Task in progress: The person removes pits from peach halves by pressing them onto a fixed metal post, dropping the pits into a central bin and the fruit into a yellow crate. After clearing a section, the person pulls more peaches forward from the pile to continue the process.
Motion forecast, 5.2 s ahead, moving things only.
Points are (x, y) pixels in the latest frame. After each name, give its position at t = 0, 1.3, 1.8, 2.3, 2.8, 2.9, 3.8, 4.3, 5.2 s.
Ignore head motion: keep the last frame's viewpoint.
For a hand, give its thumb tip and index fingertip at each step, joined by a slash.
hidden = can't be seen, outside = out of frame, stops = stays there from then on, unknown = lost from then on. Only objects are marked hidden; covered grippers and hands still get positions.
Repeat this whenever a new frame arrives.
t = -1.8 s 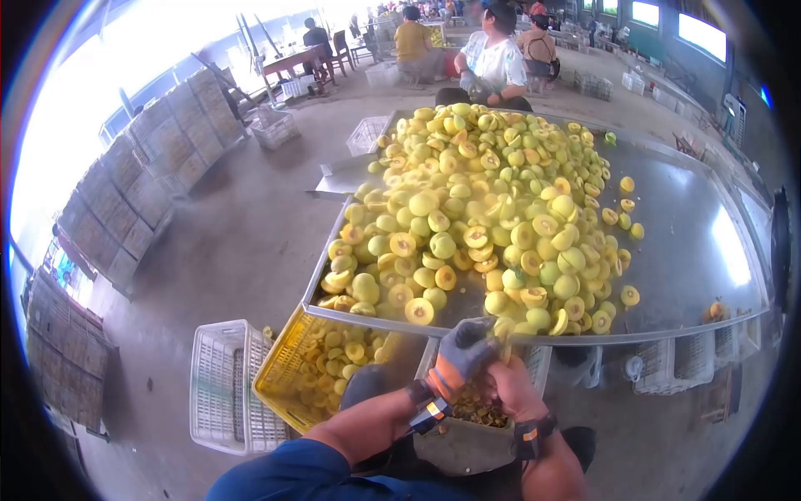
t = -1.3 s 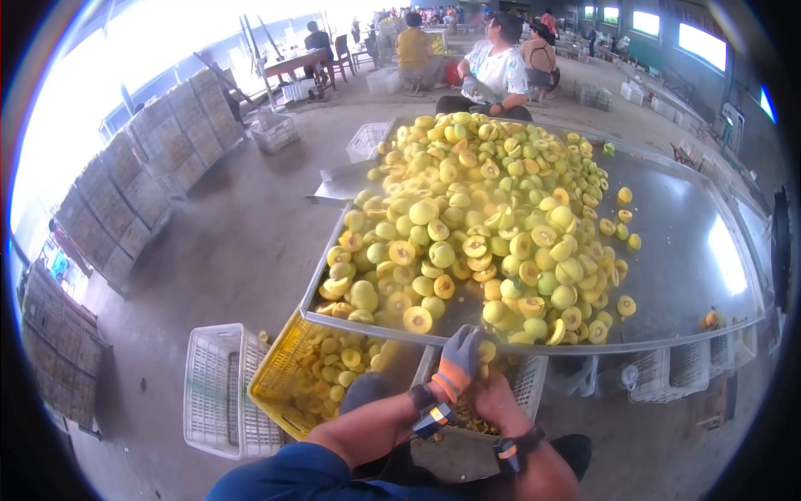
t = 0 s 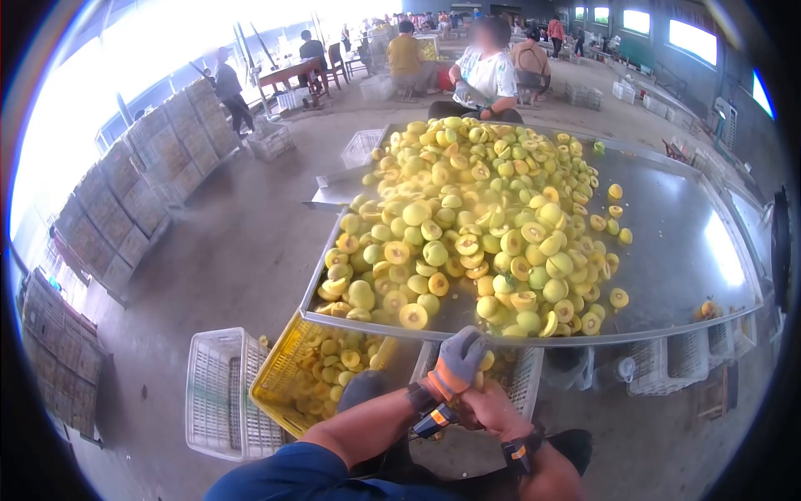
wooden-handled pitting tool: (478, 380) (475, 396) (478, 395) (468, 395) (469, 389) (472, 384) (520, 360) (515, 357) (510, 335)
yellow peach half: (484, 359) (488, 381) (487, 369) (436, 347) hidden hidden hidden hidden hidden
left hand: (483, 343)/(486, 341) (496, 357)/(500, 367) (488, 356)/(491, 347) (444, 346)/(443, 329) (342, 305)/(337, 299) (368, 290)/(362, 278) (546, 248)/(542, 235) (518, 251)/(516, 244) (486, 339)/(486, 323)
right hand: (460, 391)/(460, 395) (455, 409)/(454, 412) (461, 413)/(466, 419) (458, 411)/(465, 421) (460, 403)/(462, 405) (462, 398)/(464, 397) (506, 367)/(510, 373) (503, 365)/(507, 368) (494, 346)/(499, 339)

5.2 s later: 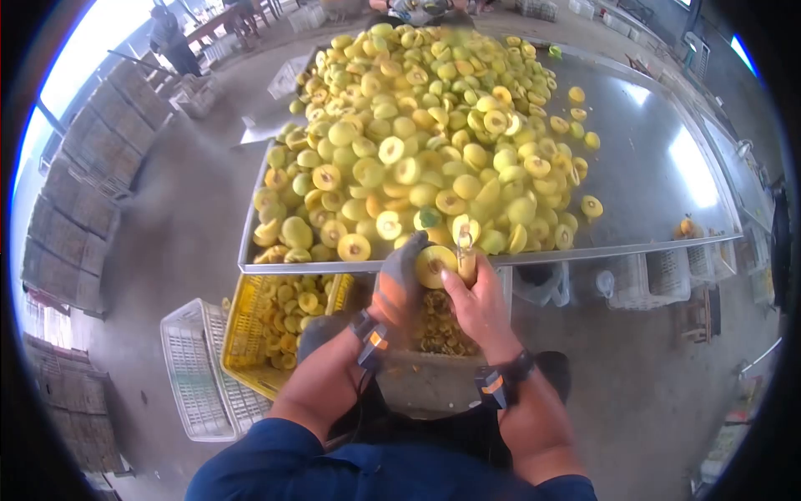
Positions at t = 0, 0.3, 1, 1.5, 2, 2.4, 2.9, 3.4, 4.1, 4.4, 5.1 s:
wooden-handled pitting tool: (466, 259) (469, 275) (451, 284) (466, 264) (458, 271) (449, 281) (443, 286) (431, 293) (430, 322) (417, 339) (435, 338)
yellow peach half: (436, 266) (435, 262) (442, 264) (444, 263) (430, 255) (433, 259) (436, 269) (429, 270) (443, 297) (425, 279) hidden
left hand: (438, 265)/(435, 245) (432, 261)/(428, 241) (429, 247)/(432, 242) (438, 262)/(442, 234) (428, 254)/(423, 235) (438, 256)/(441, 236) (432, 269)/(434, 241) (430, 269)/(423, 237) (444, 270)/(452, 271) (416, 246)/(425, 247) (274, 275)/(271, 270)
right hand: (446, 274)/(453, 265) (451, 287)/(454, 281) (436, 302)/(436, 307) (444, 267)/(448, 264) (440, 285)/(438, 273) (439, 297)/(439, 288) (431, 306)/(430, 309) (419, 309)/(425, 319) (414, 338)/(430, 348) (411, 362)/(429, 370) (432, 355)/(441, 348)

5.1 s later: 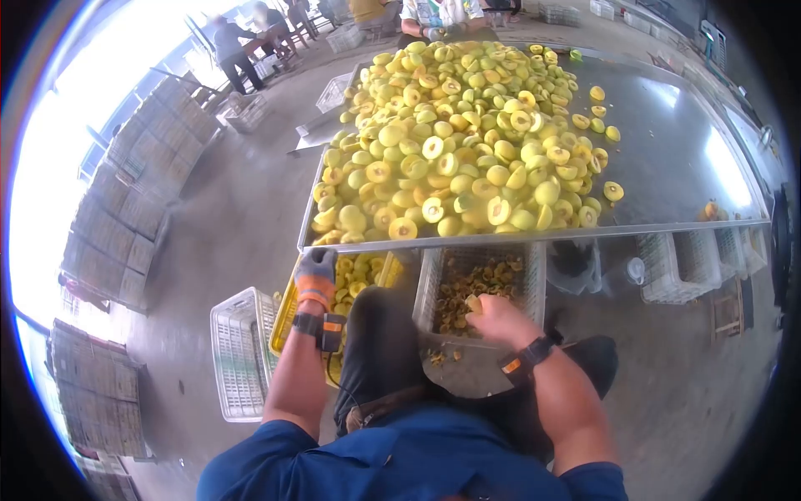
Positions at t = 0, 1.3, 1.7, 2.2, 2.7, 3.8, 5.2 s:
wooden-handled pitting tool: (473, 303) (472, 260) (481, 250) (484, 248) (479, 251) (458, 285) (484, 266)
yellow peach half: (433, 209) (440, 217) (466, 230) (470, 229) (471, 233) (459, 266) hidden
left hand: (333, 248)/(330, 245) (441, 217)/(439, 203) (466, 235)/(458, 225) (471, 236)/(460, 225) (467, 239)/(466, 227) (461, 256)/(463, 246) (439, 198)/(434, 188)
right hand: (470, 318)/(479, 315) (465, 270)/(467, 272) (473, 262)/(469, 264) (476, 257)/(471, 257) (469, 266)/(462, 273) (449, 302)/(468, 312) (470, 277)/(474, 290)

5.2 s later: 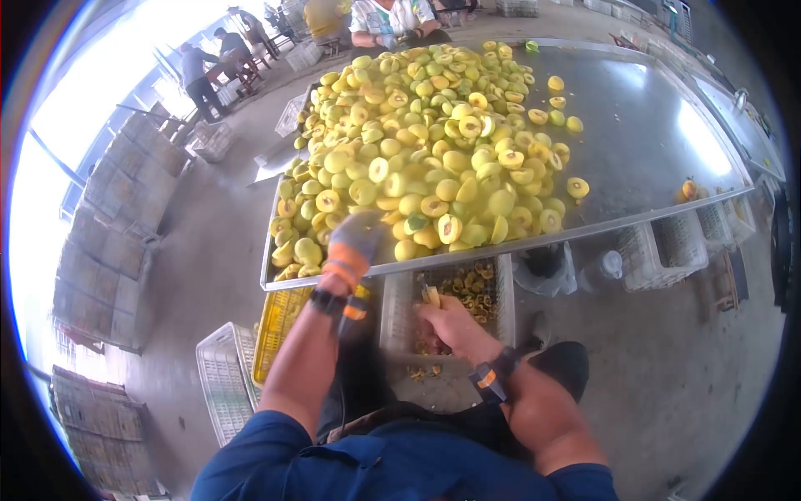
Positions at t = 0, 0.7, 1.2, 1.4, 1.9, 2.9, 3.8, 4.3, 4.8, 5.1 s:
wooden-handled pitting tool: (431, 294) (449, 270) (453, 266) (454, 268) (440, 281) (428, 312) (445, 278) (448, 268) (436, 283) (430, 300)
yellow peach half: hidden (429, 208) (439, 245) (442, 250) (433, 261) (408, 271) hidden hidden hidden hidden
yellow peach half: (449, 228) (449, 228) (449, 228) (449, 228) (449, 228) (449, 228) (450, 230) (438, 248) (428, 262) (429, 280)
left hand: (381, 227)/(376, 217) (431, 216)/(427, 193) (430, 245)/(435, 237) (433, 253)/(439, 244) (441, 268)/(436, 247) (409, 254)/(409, 250) (449, 232)/(457, 212) (435, 252)/(425, 241) (431, 260)/(430, 239) (427, 277)/(429, 257)
right hand: (417, 307)/(423, 320) (434, 283)/(431, 288) (440, 277)/(435, 280) (439, 280)/(434, 287) (427, 300)/(431, 309) (420, 332)/(432, 340) (434, 293)/(433, 302) (437, 283)/(432, 290) (426, 294)/(431, 306) (418, 320)/(427, 327)

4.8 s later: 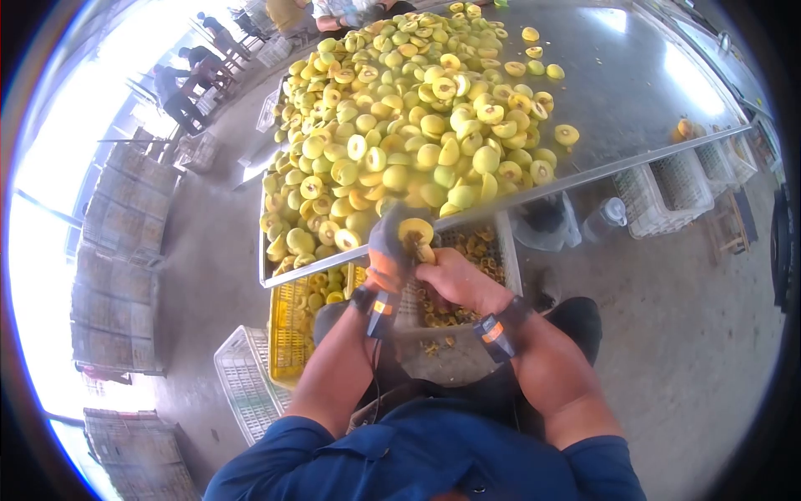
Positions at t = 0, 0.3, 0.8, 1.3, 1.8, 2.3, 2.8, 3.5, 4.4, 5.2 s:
wooden-handled pitting tool: (424, 252) (419, 270) (418, 272) (431, 250) (429, 267) (425, 251) (426, 250) (427, 253) (425, 256) (420, 271)
yellow peach half: (416, 232) (421, 250) (375, 260) (411, 258) hidden hidden hidden hidden hidden hidden
yellow peach half: hidden hidden hidden hidden hidden (382, 205) (405, 231) (408, 233) (409, 240) (416, 251)
left hand: (418, 229)/(414, 208) (417, 248)/(416, 226) (381, 253)/(381, 239) (402, 257)/(397, 236) (301, 270)/(291, 262) (381, 203)/(383, 190) (396, 236)/(401, 212) (412, 245)/(404, 220) (403, 245)/(404, 223) (408, 227)/(413, 230)
right hand: (415, 265)/(423, 277) (411, 293)/(421, 300) (406, 291)/(415, 293) (416, 266)/(429, 252) (429, 280)/(440, 273) (419, 265)/(427, 266) (419, 264)/(418, 277) (421, 266)/(422, 268) (417, 275)/(416, 287) (411, 289)/(414, 300)

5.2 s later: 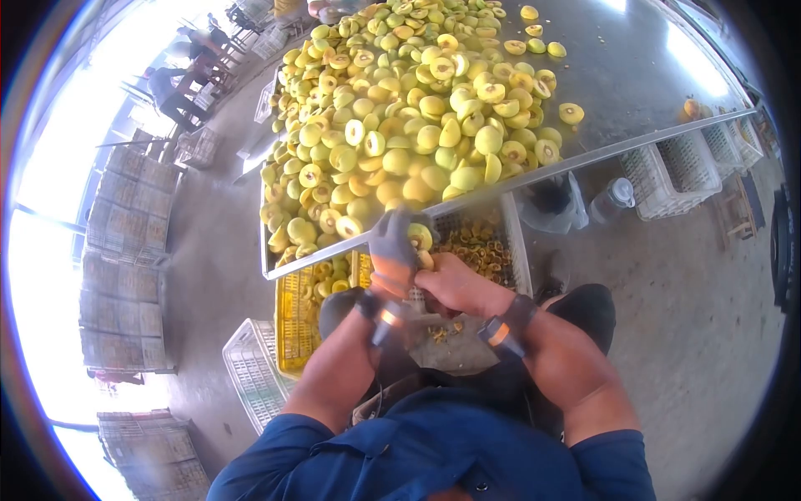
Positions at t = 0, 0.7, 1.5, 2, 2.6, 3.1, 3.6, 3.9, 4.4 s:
wooden-handled pitting tool: (423, 258) (420, 275) (428, 253) (428, 239) (437, 227) (425, 237) (418, 232) (412, 242) (415, 246)
yellow peach half: (418, 237) (355, 250) hidden hidden hidden hidden hidden hidden hidden
yellow peach half: hidden hidden hidden (398, 178) (420, 212) (410, 224) (400, 222) (398, 230) (404, 228)
left hand: (409, 212)/(414, 215) (347, 239)/(347, 224) (406, 167)/(401, 142) (398, 181)/(400, 168) (403, 201)/(413, 190) (413, 217)/(415, 200) (390, 206)/(401, 195) (395, 218)/(401, 204) (397, 216)/(399, 204)
right hand: (414, 277)/(418, 288) (414, 293)/(424, 302) (419, 269)/(427, 266) (422, 257)/(428, 256) (429, 248)/(431, 256) (421, 253)/(423, 257) (411, 244)/(414, 243) (404, 267)/(409, 275) (410, 259)/(418, 265)

